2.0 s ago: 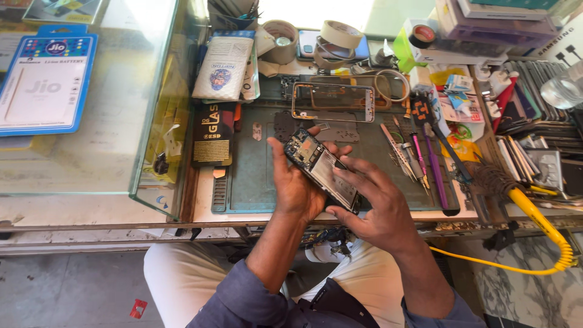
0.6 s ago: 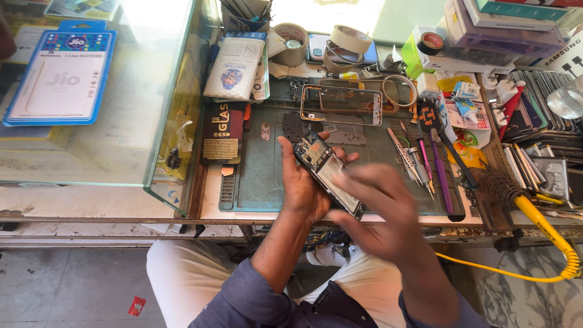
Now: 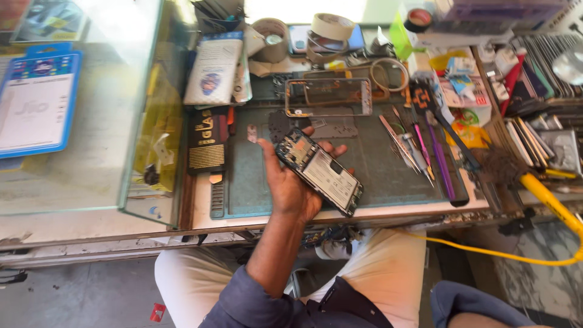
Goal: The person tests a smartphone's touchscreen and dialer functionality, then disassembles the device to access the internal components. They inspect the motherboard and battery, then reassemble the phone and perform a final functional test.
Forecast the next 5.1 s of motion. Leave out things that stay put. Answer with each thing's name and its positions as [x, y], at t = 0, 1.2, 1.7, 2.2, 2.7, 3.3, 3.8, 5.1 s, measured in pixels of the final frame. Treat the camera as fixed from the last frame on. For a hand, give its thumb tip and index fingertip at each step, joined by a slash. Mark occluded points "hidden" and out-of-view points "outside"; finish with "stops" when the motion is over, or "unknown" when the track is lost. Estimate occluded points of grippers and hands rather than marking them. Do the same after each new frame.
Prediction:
black Vivo smartphone with back cover removed: [320, 172] [345, 159] [349, 154] [337, 162] [337, 164] stops
left hand: [258, 143]/[311, 128] [287, 143]/[320, 126] [309, 149]/[317, 139] [297, 152]/[307, 141] [294, 160]/[300, 142] [301, 162]/[308, 140] [300, 160]/[307, 141] [299, 159]/[301, 134]
right hand: [323, 246]/[330, 197] [369, 179]/[367, 163] [387, 160]/[381, 153] [369, 159]/[361, 151] [365, 161]/[358, 148] [369, 159]/[365, 142] [368, 159]/[362, 146] [363, 160]/[358, 146]

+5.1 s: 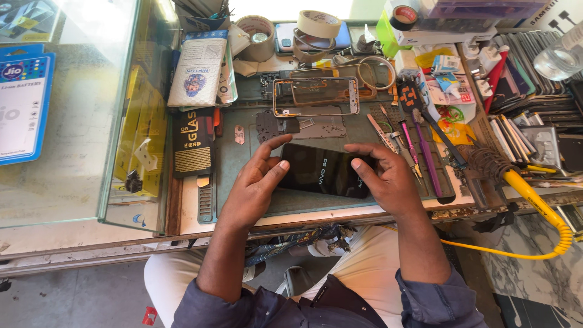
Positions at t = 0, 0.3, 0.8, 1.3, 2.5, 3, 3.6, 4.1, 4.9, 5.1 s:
right hand: [353, 164]/[347, 149] [349, 166]/[344, 150] [350, 167]/[343, 150] [346, 168]/[343, 151] [360, 183]/[376, 153] [395, 190]/[402, 200] [423, 184]/[416, 198] [430, 185]/[419, 197] [328, 229]/[332, 153] [343, 231]/[334, 152]

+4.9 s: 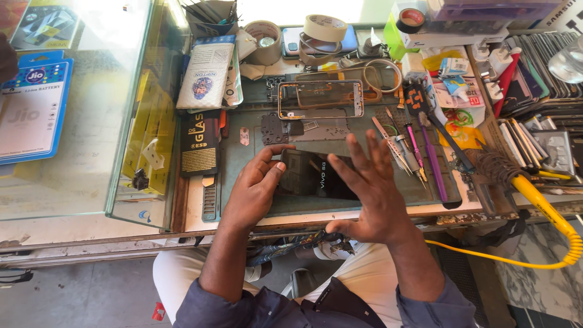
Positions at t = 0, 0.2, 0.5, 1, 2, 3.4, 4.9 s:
black Vivo smartphone with back cover removed: [323, 175] [323, 175] [325, 175] [322, 174] [337, 149] [341, 163] [342, 165]
left hand: [283, 164]/[292, 147] [281, 164]/[292, 148] [283, 164]/[292, 149] [289, 169]/[291, 144] [301, 142]/[329, 126] [295, 137]/[328, 124] [307, 141]/[320, 125]
right hand: [330, 230]/[335, 154] [345, 231]/[337, 153] [338, 236]/[374, 151] [320, 207]/[354, 133] [317, 177]/[371, 128] [355, 189]/[376, 131] [354, 179]/[384, 131]

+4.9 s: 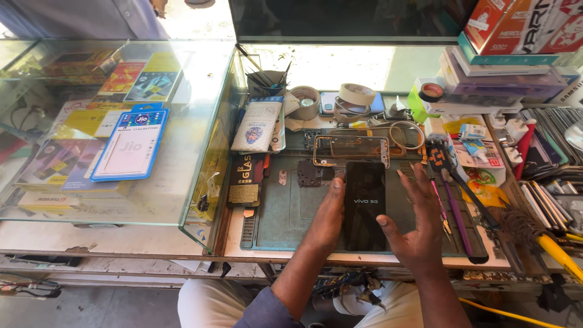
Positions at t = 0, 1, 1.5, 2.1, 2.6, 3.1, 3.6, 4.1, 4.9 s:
left hand: [336, 181]/[347, 170] [321, 178]/[348, 169] [324, 179]/[350, 171] [325, 178]/[348, 170] [325, 180]/[348, 171] [339, 182]/[350, 170] [348, 185]/[351, 170] [356, 190]/[353, 170] [333, 181]/[349, 171]
right hand: [376, 216]/[402, 176] [398, 210]/[388, 186] [401, 212]/[382, 190] [400, 210]/[381, 187] [398, 209]/[382, 188] [400, 207]/[385, 186] [396, 205]/[385, 187] stops

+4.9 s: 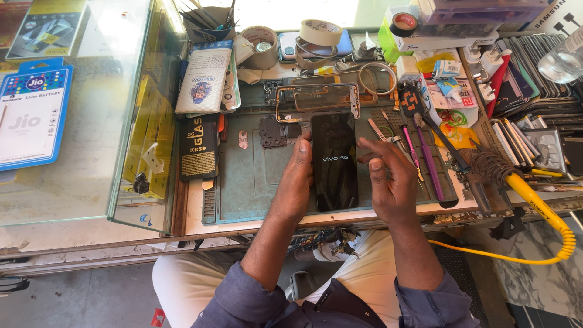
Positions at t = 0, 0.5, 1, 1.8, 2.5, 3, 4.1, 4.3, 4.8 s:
black Vivo smartphone with back cover removed: [334, 161] [334, 162] [333, 162] [334, 162] [335, 162] [335, 163] [331, 161] [326, 160] [300, 172]
left hand: [300, 142]/[318, 129] [302, 143]/[318, 129] [304, 142]/[318, 128] [310, 145]/[322, 128] [309, 144]/[325, 130] [315, 149]/[328, 135] [290, 141]/[321, 131] [282, 140]/[316, 130] [279, 137]/[309, 127]
right hand: [372, 160]/[362, 142] [371, 162]/[361, 142] [371, 162]/[360, 143] [359, 158]/[362, 139] [361, 159]/[365, 136] [343, 172]/[340, 130] [347, 163]/[356, 153] [341, 175]/[350, 161] [314, 224]/[313, 174]

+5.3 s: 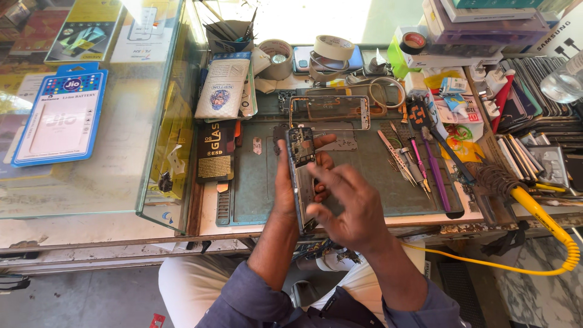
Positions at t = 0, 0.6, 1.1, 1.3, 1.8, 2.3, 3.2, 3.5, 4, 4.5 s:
black Vivo smartphone with back cover removed: [303, 179] [294, 180] [296, 178] [299, 177] [313, 171] [322, 157] [343, 165] stops
left hand: [275, 142]/[331, 139] [253, 145]/[321, 135] [256, 145]/[322, 135] [256, 145]/[325, 136] [297, 149]/[317, 133] [304, 137]/[313, 124] [324, 150]/[332, 135] [319, 146]/[328, 137] stops
right hand: [306, 212]/[311, 168] [366, 200]/[413, 151] [360, 183]/[377, 144] [354, 186]/[366, 150] [340, 233]/[348, 170] [334, 209]/[349, 158] [363, 165]/[368, 176] stops

